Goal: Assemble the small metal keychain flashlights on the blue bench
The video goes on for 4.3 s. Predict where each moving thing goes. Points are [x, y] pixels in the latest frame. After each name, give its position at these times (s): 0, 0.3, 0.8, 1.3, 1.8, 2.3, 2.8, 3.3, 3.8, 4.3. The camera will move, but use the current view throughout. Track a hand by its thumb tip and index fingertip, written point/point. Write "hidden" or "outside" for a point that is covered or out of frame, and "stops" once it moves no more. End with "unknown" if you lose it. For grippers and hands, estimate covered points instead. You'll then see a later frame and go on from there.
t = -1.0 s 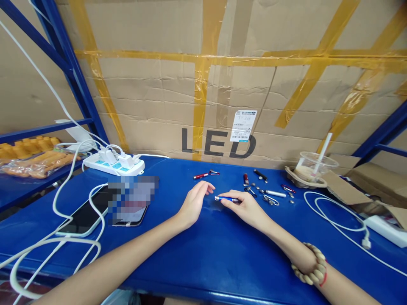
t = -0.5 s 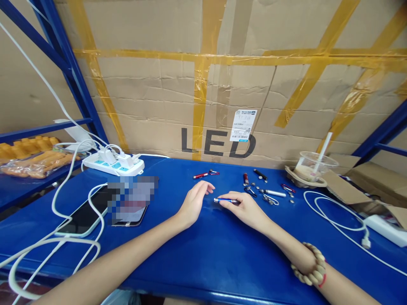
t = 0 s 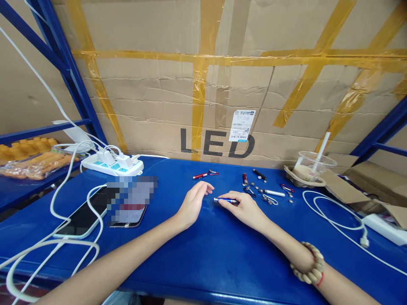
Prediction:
blue keychain flashlight: [226, 200] [226, 198] [225, 199] [227, 200] [226, 201] [226, 199] [220, 200] [216, 199] [200, 185] [203, 184]
left hand: [206, 183]/[214, 191] [206, 183]/[213, 191] [206, 183]/[214, 191] [206, 183]/[214, 192] [206, 183]/[214, 191] [206, 183]/[213, 190] [212, 188]/[214, 192] [212, 200]/[215, 198] [194, 187]/[197, 189] [205, 192]/[208, 194]
right hand: [219, 199]/[215, 199] [221, 197]/[216, 197] [219, 199]/[216, 200] [219, 199]/[217, 201] [218, 201]/[215, 202] [221, 195]/[216, 199] [219, 203]/[211, 196] [224, 200]/[217, 196] [270, 186]/[262, 182] [280, 194]/[274, 190]

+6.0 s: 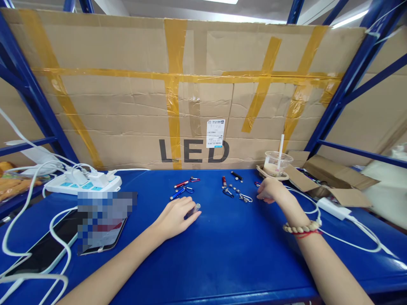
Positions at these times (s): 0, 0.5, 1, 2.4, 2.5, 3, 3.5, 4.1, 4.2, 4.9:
button cell battery: hidden hidden [236, 191] [200, 202] hidden hidden hidden hidden hidden hidden
button cell battery: hidden hidden hidden hidden hidden hidden hidden [230, 186] [230, 187] [199, 202]
left hand: [200, 211]/[192, 217] [200, 212]/[192, 217] [201, 211]/[201, 211] [200, 208]/[198, 210] stops
right hand: [258, 197]/[256, 195] [246, 187]/[243, 185] [238, 188]/[237, 188] [204, 205]/[202, 206] [204, 207]/[201, 207] [202, 208]/[201, 208] [239, 185]/[236, 185] [232, 189]/[233, 189] [233, 189]/[234, 189] [201, 205]/[198, 204]

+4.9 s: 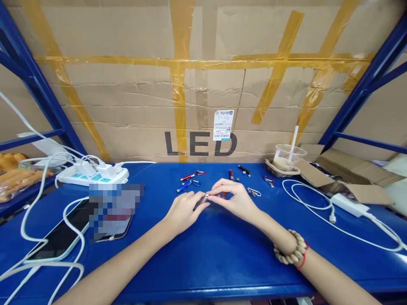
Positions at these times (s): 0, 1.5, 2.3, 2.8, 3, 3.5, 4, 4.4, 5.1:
silver flashlight body: [203, 198] [201, 197] [201, 197] [202, 198] [202, 198] [202, 197] [199, 194] [199, 194] [195, 189]
left hand: [208, 202]/[205, 202] [205, 198]/[203, 198] [206, 199]/[206, 200] [206, 200]/[206, 200] [206, 200]/[206, 200] [206, 199]/[206, 195] [202, 196]/[204, 190] [202, 196]/[204, 192] [197, 191]/[200, 184]
right hand: [209, 198]/[206, 197] [228, 186]/[227, 180] [225, 188]/[225, 190] [215, 190]/[215, 191] [210, 195]/[209, 194] [219, 181]/[216, 182] [239, 184]/[237, 183] [233, 188]/[233, 187] [239, 175]/[241, 175]

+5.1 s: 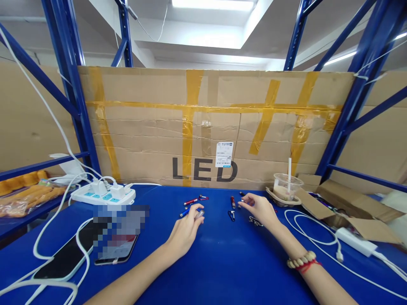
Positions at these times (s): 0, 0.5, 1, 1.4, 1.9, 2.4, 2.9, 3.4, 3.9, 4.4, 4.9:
silver flashlight body: [198, 213] [198, 210] [203, 218] [203, 219] [203, 220] [204, 220] [207, 223] [209, 227] [210, 231] [207, 221] [203, 219]
left hand: [200, 216]/[203, 209] [197, 211]/[201, 208] [206, 219]/[210, 218] [205, 219]/[209, 219] [207, 221]/[209, 219] [206, 220]/[210, 221] [208, 223]/[212, 225] [210, 227]/[214, 230] [212, 232]/[219, 233] [208, 222]/[214, 222] [206, 219]/[210, 217]
right hand: [240, 202]/[243, 202] [257, 187]/[254, 184] [215, 219]/[214, 215] [252, 209]/[251, 208] [236, 205]/[234, 202] [220, 212]/[216, 211] [216, 214]/[213, 215] [213, 227]/[215, 226] [213, 235]/[218, 235] [212, 221]/[217, 226] [215, 223]/[213, 221]

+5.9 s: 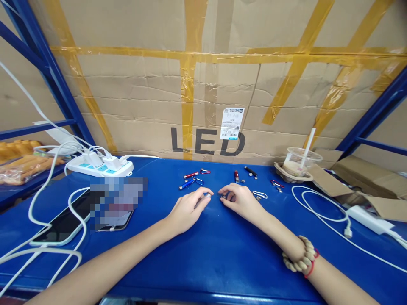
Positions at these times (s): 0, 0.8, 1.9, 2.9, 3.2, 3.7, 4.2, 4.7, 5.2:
silver flashlight body: [205, 196] [207, 198] [208, 199] [207, 199] [205, 198] [209, 203] [215, 202] [217, 208] [215, 205]
left hand: [209, 197]/[213, 196] [210, 199]/[215, 196] [210, 199]/[213, 199] [209, 200]/[216, 201] [206, 199]/[213, 199] [208, 205]/[211, 206] [215, 204]/[217, 206] [216, 207]/[214, 212] [218, 208]/[225, 204]
right hand: [223, 198]/[218, 195] [217, 196]/[216, 193] [215, 195]/[213, 193] [211, 203]/[218, 203] [213, 200]/[212, 199] [216, 204]/[217, 209] [219, 203]/[223, 207] [220, 207]/[226, 211] [218, 207]/[226, 211]

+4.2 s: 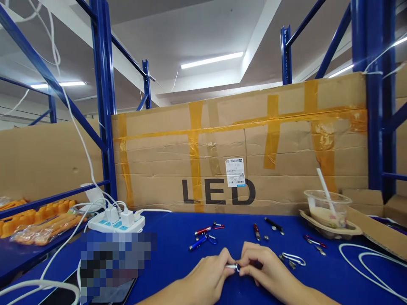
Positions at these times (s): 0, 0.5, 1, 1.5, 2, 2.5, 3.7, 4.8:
silver flashlight body: [230, 267] [233, 276] [230, 269] [230, 268] [231, 266] [225, 261] [227, 262] [226, 265]
silver flashlight end cap: [237, 268] [239, 277] [237, 270] [241, 283] [246, 299] hidden hidden [248, 287]
left hand: [230, 270]/[234, 273] [231, 274]/[230, 283] [232, 273]/[241, 268] [231, 271]/[239, 270] [230, 268]/[239, 269] [228, 264]/[233, 262] stops
right hand: [236, 269]/[243, 277] [236, 274]/[247, 283] [233, 271]/[246, 282] [234, 266]/[247, 281] [238, 267]/[237, 269] [238, 286]/[246, 293] [238, 291]/[246, 299] [236, 290]/[241, 284]

